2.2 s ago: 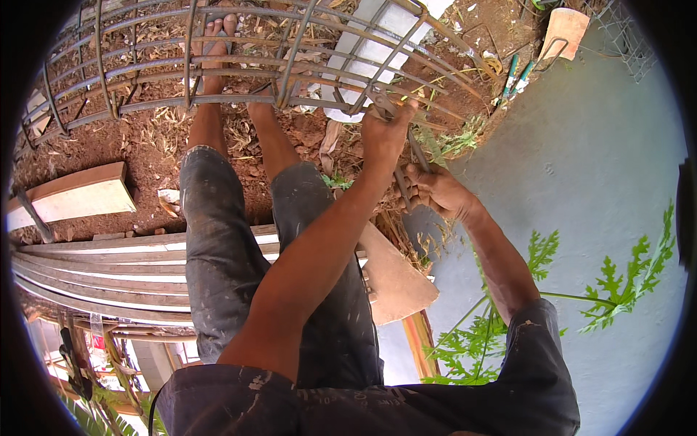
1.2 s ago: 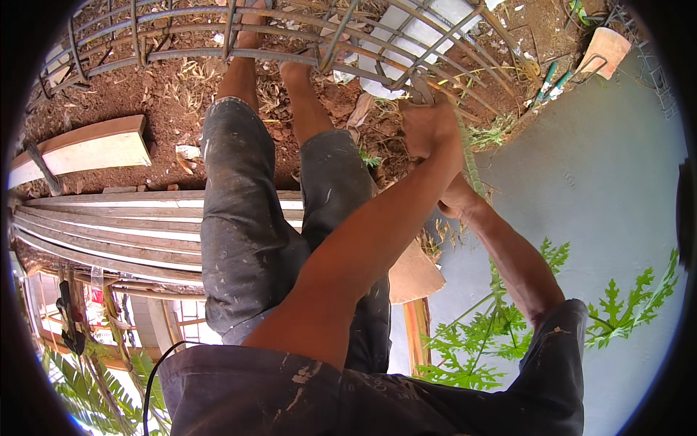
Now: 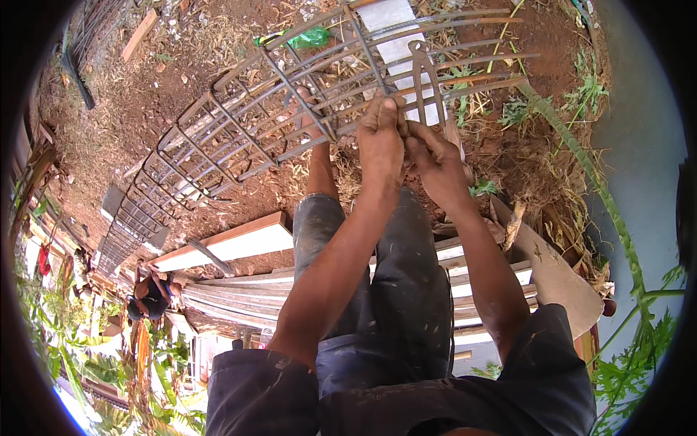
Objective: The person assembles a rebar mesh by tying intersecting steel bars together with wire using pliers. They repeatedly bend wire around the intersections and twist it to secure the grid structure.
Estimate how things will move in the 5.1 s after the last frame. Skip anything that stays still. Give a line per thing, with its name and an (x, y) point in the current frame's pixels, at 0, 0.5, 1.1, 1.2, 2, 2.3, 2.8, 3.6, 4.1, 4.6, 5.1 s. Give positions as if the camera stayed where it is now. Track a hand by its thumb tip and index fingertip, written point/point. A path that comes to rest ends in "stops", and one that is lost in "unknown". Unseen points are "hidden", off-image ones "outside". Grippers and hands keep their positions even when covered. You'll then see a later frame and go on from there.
left hand: (392, 102)/(405, 112) (373, 49)/(359, 49) (368, 30)/(353, 34) (369, 28)/(353, 33) (369, 36)/(355, 40) (367, 53)/(359, 49) (348, 75)/(357, 66) (328, 75)/(334, 58) (350, 44)/(348, 27) (344, 53)/(346, 47) (357, 61)/(351, 51)
right hand: (414, 136)/(413, 123) (404, 105)/(399, 100) (381, 54)/(375, 51) (376, 53)/(373, 52) (368, 63)/(372, 58) (364, 61)/(364, 59) (354, 51)/(357, 65) (347, 70)/(361, 62) (336, 77)/(362, 58) (351, 67)/(366, 62) (375, 77)/(372, 78)

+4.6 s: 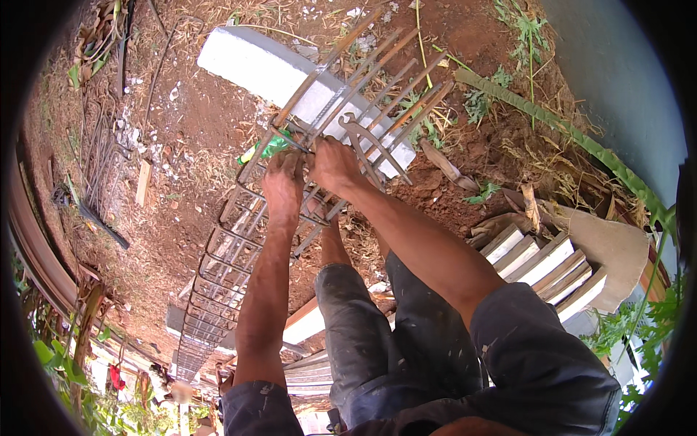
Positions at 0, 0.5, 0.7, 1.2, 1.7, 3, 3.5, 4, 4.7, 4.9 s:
steel pincer pliers: (367, 142) (367, 142) (367, 142) (367, 142) (368, 138) (360, 134) (361, 152) (357, 78) (377, 106) (386, 86)
left hand: (297, 157)/(296, 151) (310, 158)/(302, 152) (308, 159)/(300, 150) (306, 158)/(300, 149) (311, 184)/(311, 179) (334, 151)/(353, 146) (332, 150)/(356, 132) (318, 107)/(337, 101) (349, 97)/(361, 96) (351, 82)/(364, 80)
right hand: (310, 164)/(320, 152) (329, 165)/(328, 166) (308, 163)/(312, 160) (333, 167)/(344, 161) (386, 172)/(379, 130) (369, 152)/(390, 138) (372, 169)/(402, 175) (373, 67)/(358, 58) (405, 148)/(398, 107) (414, 88)/(400, 62)

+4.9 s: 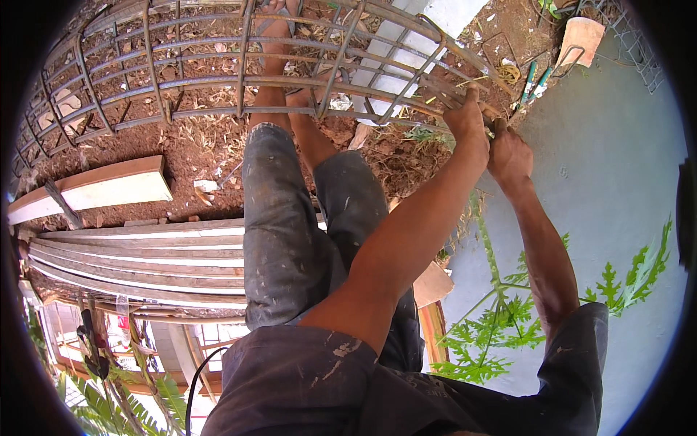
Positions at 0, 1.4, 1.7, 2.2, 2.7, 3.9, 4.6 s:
steel pincer pliers: (468, 109) (341, 107) (240, 51) (289, 54) hidden hidden hidden
bundle of grey tie wire: (62, 204) (62, 204) (62, 204) (62, 204) (64, 205) (81, 228) (83, 230)
left hand: (469, 85)/(472, 95) (283, 175)/(271, 156) (190, 220)/(191, 212) (78, 182)/(79, 179) (65, 181)/(63, 185) (87, 229)/(87, 233) (90, 232)/(89, 237)
right hand: (488, 141)/(498, 126) (349, 149)/(363, 128) (236, 86)/(267, 56) (282, 67)/(310, 49) (95, 186)/(100, 182) (71, 231)/(74, 226) (77, 228)/(81, 225)

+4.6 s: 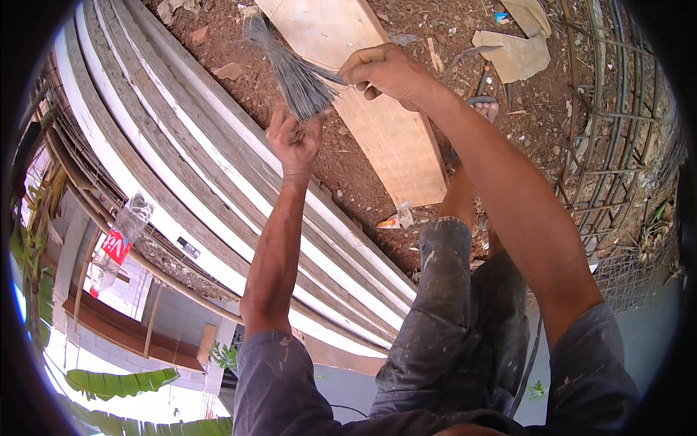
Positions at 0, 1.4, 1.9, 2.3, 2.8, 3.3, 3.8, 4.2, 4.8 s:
bundle of grey tie wire: (289, 71) (300, 85) (298, 92) (301, 87) (298, 85) (290, 85) (286, 81) (311, 65) (313, 36)
thin tie wire strands: hidden hidden hidden hidden hidden (325, 86) (320, 67) (423, 110) (526, 354)
left hand: (324, 107)/(311, 107) (324, 137)/(316, 128) (329, 141)/(319, 131) (331, 136)/(321, 126) (331, 131)/(319, 120) (327, 131)/(312, 121) (323, 129)/(310, 121) (341, 119)/(337, 106) (505, 321)/(490, 308)
right hand: (342, 75)/(341, 81) (347, 89)/(359, 96) (346, 89)/(354, 96) (347, 78)/(332, 73) (342, 117)/(336, 107) (340, 88)/(345, 89) (340, 58)/(339, 52) (508, 150)/(505, 164) (539, 386)/(542, 383)

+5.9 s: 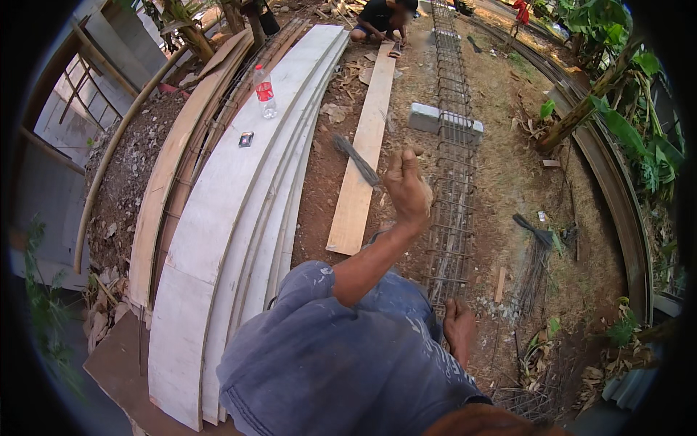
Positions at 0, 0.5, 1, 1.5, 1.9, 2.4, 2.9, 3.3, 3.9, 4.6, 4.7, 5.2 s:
thin tie wire strands: (433, 249) (477, 255) (444, 276) (470, 271) (471, 271) (494, 296) (475, 256) (471, 265) (440, 252) (437, 248) (441, 243) (409, 250)
left hand: (403, 150)/(417, 152) (439, 172)/(445, 180) (432, 184)/(434, 179) (441, 183)/(428, 164) (430, 195)/(420, 176) (429, 259)/(432, 273) (481, 196)/(481, 200) (478, 185)/(479, 189) (431, 184)/(431, 182) (416, 168)/(419, 170) (405, 168)/(408, 168) (357, 175)/(334, 167)
right hand: (453, 300)/(454, 306) (505, 319)/(500, 321) (468, 348)/(462, 351) (484, 335)/(479, 340) (489, 329)/(492, 326) (556, 319)/(557, 315) (478, 287)/(480, 272) (479, 294)/(480, 284) (445, 293)/(447, 282) (446, 315)/(445, 317) (469, 311)/(465, 314) (476, 301)/(472, 303)

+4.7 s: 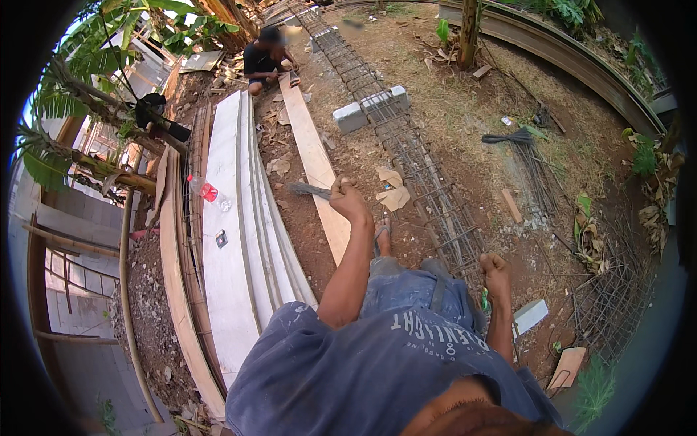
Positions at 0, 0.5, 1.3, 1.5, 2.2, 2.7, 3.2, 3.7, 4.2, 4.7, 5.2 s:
thin tie wire strands: (414, 221) (389, 245) (366, 245) (358, 242) (344, 249) (342, 254) (355, 252) (416, 267) (472, 270) (506, 218) (432, 186)
left hand: (344, 179)/(347, 177) (313, 210)/(293, 215) (285, 231)/(285, 226) (271, 231)/(273, 228) (262, 246)/(257, 247) (268, 248)/(256, 254) (275, 258)/(269, 259) (335, 239)/(334, 234) (408, 231)/(412, 229) (432, 182)/(436, 181) (405, 117)/(412, 115)
right hand: (479, 262)/(478, 266) (476, 251)/(474, 255) (451, 257)/(452, 260) (444, 249)/(448, 250) (437, 249)/(439, 253) (438, 252)/(441, 250) (450, 236)/(452, 239) (492, 286)/(493, 282) (549, 306)/(547, 303) (589, 256)/(593, 246) (463, 258)/(457, 264)

